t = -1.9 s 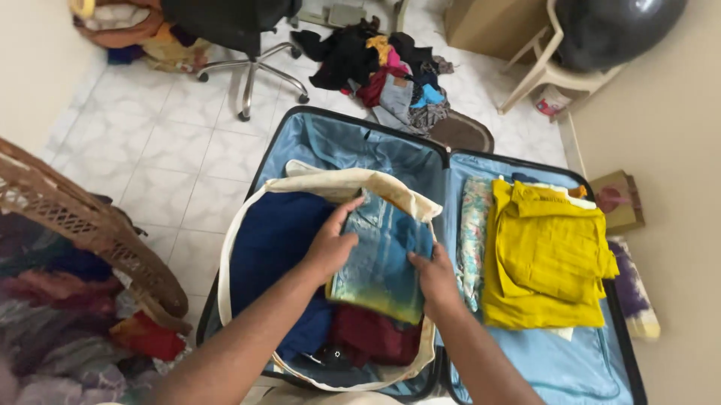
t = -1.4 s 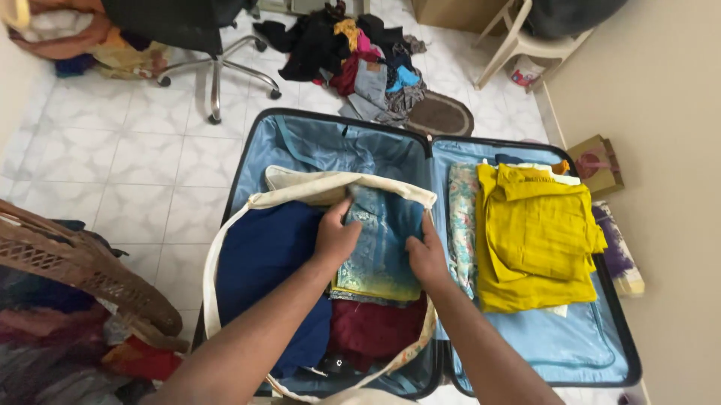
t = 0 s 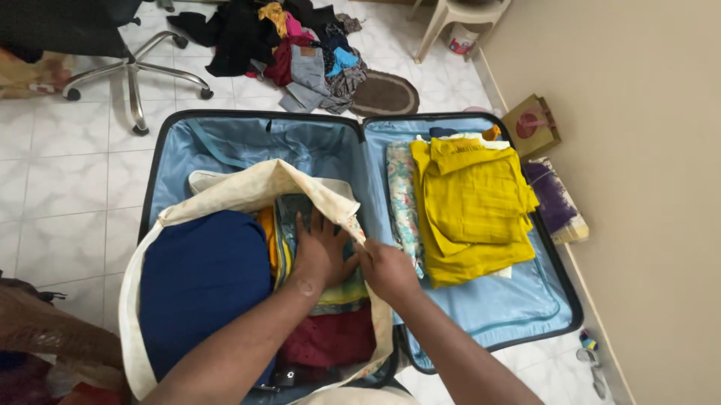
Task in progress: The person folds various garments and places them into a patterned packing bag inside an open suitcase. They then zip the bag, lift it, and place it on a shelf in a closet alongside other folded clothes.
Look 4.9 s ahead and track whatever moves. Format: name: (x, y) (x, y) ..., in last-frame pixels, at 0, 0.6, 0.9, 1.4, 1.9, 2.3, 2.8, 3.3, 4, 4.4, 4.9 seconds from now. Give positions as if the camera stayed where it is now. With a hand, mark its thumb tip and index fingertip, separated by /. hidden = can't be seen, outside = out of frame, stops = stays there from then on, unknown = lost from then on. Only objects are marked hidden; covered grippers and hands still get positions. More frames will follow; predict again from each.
small mustard yellow garment: (479, 194) (481, 188) (465, 184) (516, 201) (514, 248) (490, 283) (327, 296) (313, 357) (330, 327) (315, 339) (315, 335)
left hand: (358, 256)/(351, 220) (351, 247)/(334, 221) (343, 231)/(330, 217) (454, 237)/(433, 216) (445, 269)/(468, 246) (441, 312)/(430, 275) (291, 339)/(238, 315) (302, 399)/(236, 335) (304, 329)/(306, 306) (296, 338)/(267, 279) (342, 363)/(354, 323)
right hand: (358, 251)/(368, 258) (468, 232)/(466, 198) (481, 206)/(475, 187) (548, 173)/(529, 167) (551, 221)/(520, 203) (529, 256)/(497, 237) (378, 301)/(347, 273) (344, 341)/(320, 340) (318, 293)/(333, 294) (361, 297)/(382, 295) (374, 340)/(375, 351)

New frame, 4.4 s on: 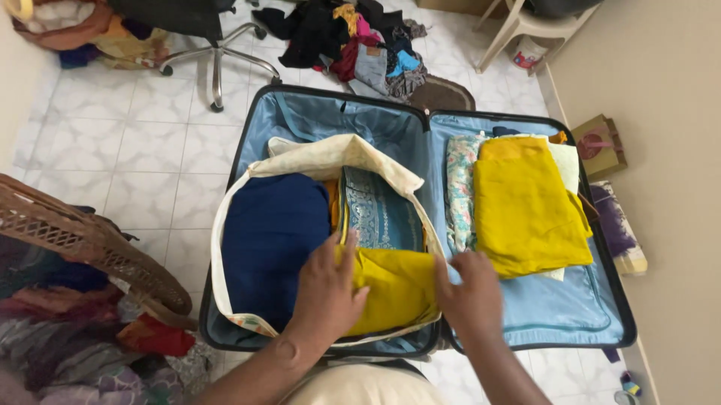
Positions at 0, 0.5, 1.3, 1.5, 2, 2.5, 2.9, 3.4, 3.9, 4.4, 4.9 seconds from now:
small mustard yellow garment: (389, 289) (379, 294) (383, 303) stops
long mustard yellow garment: (527, 206) (527, 206) (527, 206) (527, 206) (531, 208) (497, 213) (495, 217) (483, 218) (444, 218) (442, 222) (443, 214)
left hand: (367, 289)/(352, 230) (399, 326)/(414, 292) (411, 326)/(413, 270) (410, 328)/(411, 268) (437, 260)/(433, 233) (443, 226)/(432, 214) (476, 231)/(463, 209) (466, 207)/(459, 209) (329, 194)/(321, 172) (508, 247)/(480, 212) (464, 216)/(461, 203)
right hand: (431, 263)/(448, 268) (427, 314)/(426, 327) (429, 327)/(435, 346) (493, 267)/(488, 266) (551, 206)/(571, 198) (519, 224)/(516, 213) (521, 215)/(568, 201) (522, 217)/(540, 198) (541, 208)/(537, 194) (530, 214)/(513, 218) (536, 201)/(511, 202)

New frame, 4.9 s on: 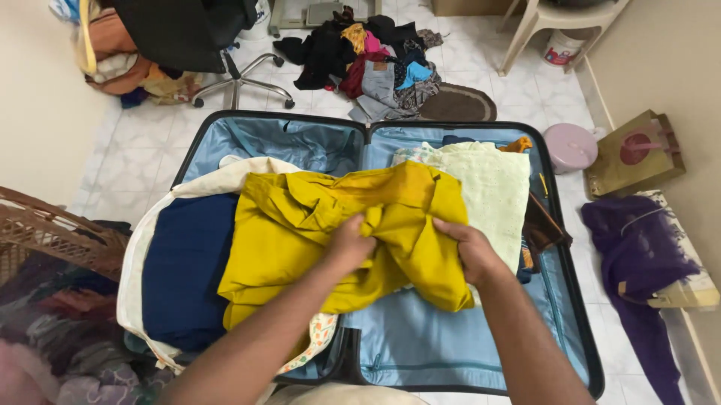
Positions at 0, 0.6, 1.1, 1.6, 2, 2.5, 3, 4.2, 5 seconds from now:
long mustard yellow garment: (349, 236) (323, 245) (351, 241) (403, 248) (338, 242) (348, 239) (341, 240) (276, 275) (268, 281)
left hand: (374, 238)/(375, 223) (45, 223)/(56, 211) (160, 209)/(156, 194) (359, 274)/(350, 223) (314, 225)/(327, 211) (334, 275)/(330, 246) (328, 268)/(336, 247) (256, 282)/(239, 258) (305, 266)/(302, 225)
right hand: (439, 222)/(420, 222) (516, 220)/(506, 222) (509, 225)/(503, 230) (492, 220)/(490, 220) (325, 227)/(340, 231) (396, 254)/(410, 248) (324, 241)/(346, 238) (285, 277)/(307, 245) (332, 234)/(338, 253)

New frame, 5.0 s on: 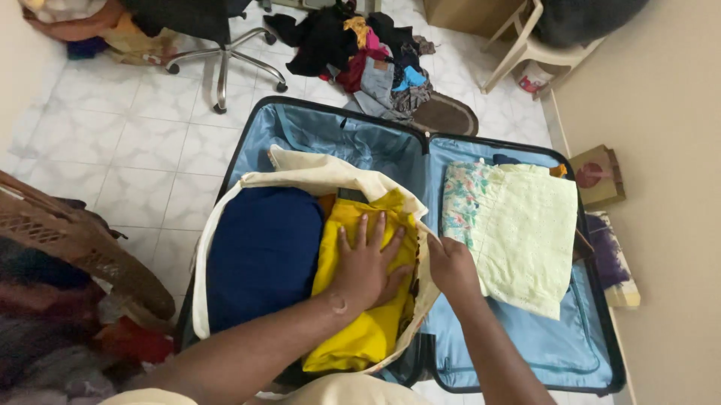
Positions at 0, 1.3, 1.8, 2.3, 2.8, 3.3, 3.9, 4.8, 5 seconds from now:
long mustard yellow garment: (360, 281) (379, 262) (366, 344) stops
pale green dress with floral hem: (513, 234) (513, 234) (529, 232) (585, 222) (572, 223) (559, 247) (560, 249) (549, 253) (576, 253)
cream patterned packing bag: (313, 270) (320, 251) (338, 250) stops
left hand: (412, 269)/(408, 226) (409, 341)/(427, 280) (415, 282)/(416, 262) (540, 255)/(535, 236) (490, 249)/(472, 245) (541, 252)/(523, 210) (450, 232)/(429, 191) (500, 246)/(491, 234) (483, 223)/(473, 216)
right hand: (431, 237)/(431, 256) (403, 334)/(409, 351) (556, 252)/(576, 254) (560, 242)/(562, 235) (527, 315)/(531, 284) (534, 233)/(508, 227) (614, 256)/(556, 229) (558, 257)/(536, 238) (592, 251)/(565, 227)

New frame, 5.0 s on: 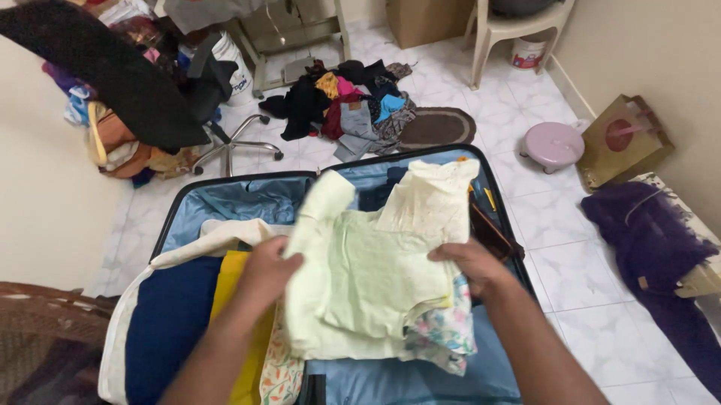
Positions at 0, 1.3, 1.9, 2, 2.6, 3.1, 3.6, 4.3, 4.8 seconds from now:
pale green dress with floral hem: (381, 270) (348, 267) (336, 261) (345, 269) (300, 301) (225, 301) (185, 341) (213, 329) (317, 318)
left hand: (299, 260)/(301, 254) (300, 264)/(303, 237) (238, 240)/(244, 218) (251, 252)/(259, 219) (130, 234)/(151, 214) outside outside (78, 356)/(74, 324) (315, 347)/(305, 301)
right hand: (432, 257)/(419, 235) (467, 219)/(439, 226) (451, 285)/(435, 273) (422, 305)/(414, 287) (474, 306)/(426, 285) (453, 278)/(441, 271) (479, 260)/(434, 283) (438, 294)/(445, 282) (458, 289)/(458, 276)

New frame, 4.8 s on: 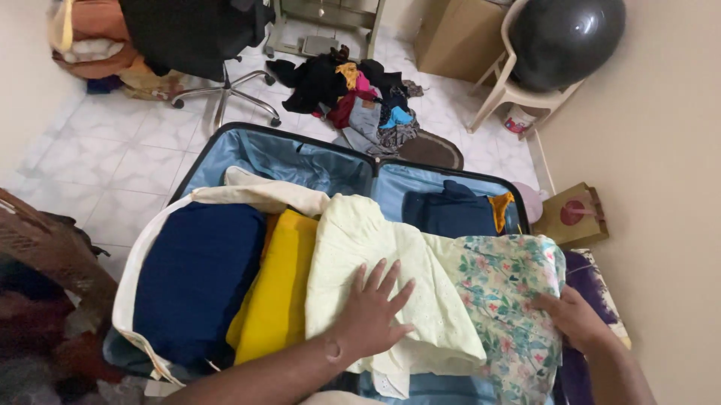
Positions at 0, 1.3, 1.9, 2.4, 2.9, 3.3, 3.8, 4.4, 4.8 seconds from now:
pale green dress with floral hem: (428, 298) (447, 290) (340, 290) (237, 287) (252, 291) (348, 287) (340, 288) (298, 289) (341, 304)
left hand: (411, 324)/(403, 279) (453, 288)/(417, 263) (135, 247)/(153, 202) (126, 246)/(156, 226) (156, 230)/(181, 202) (357, 276)/(341, 234) (355, 298)/(332, 278) (159, 237)/(156, 231) (320, 297)/(310, 271)
right hand: (529, 303)/(522, 292) (536, 309)/(532, 298) (507, 285)/(514, 271) (359, 279)/(374, 253) (281, 300)/(305, 256) (347, 281)/(330, 270) (341, 302)/(328, 272) (334, 290)/(327, 267) (319, 271)/(296, 282)

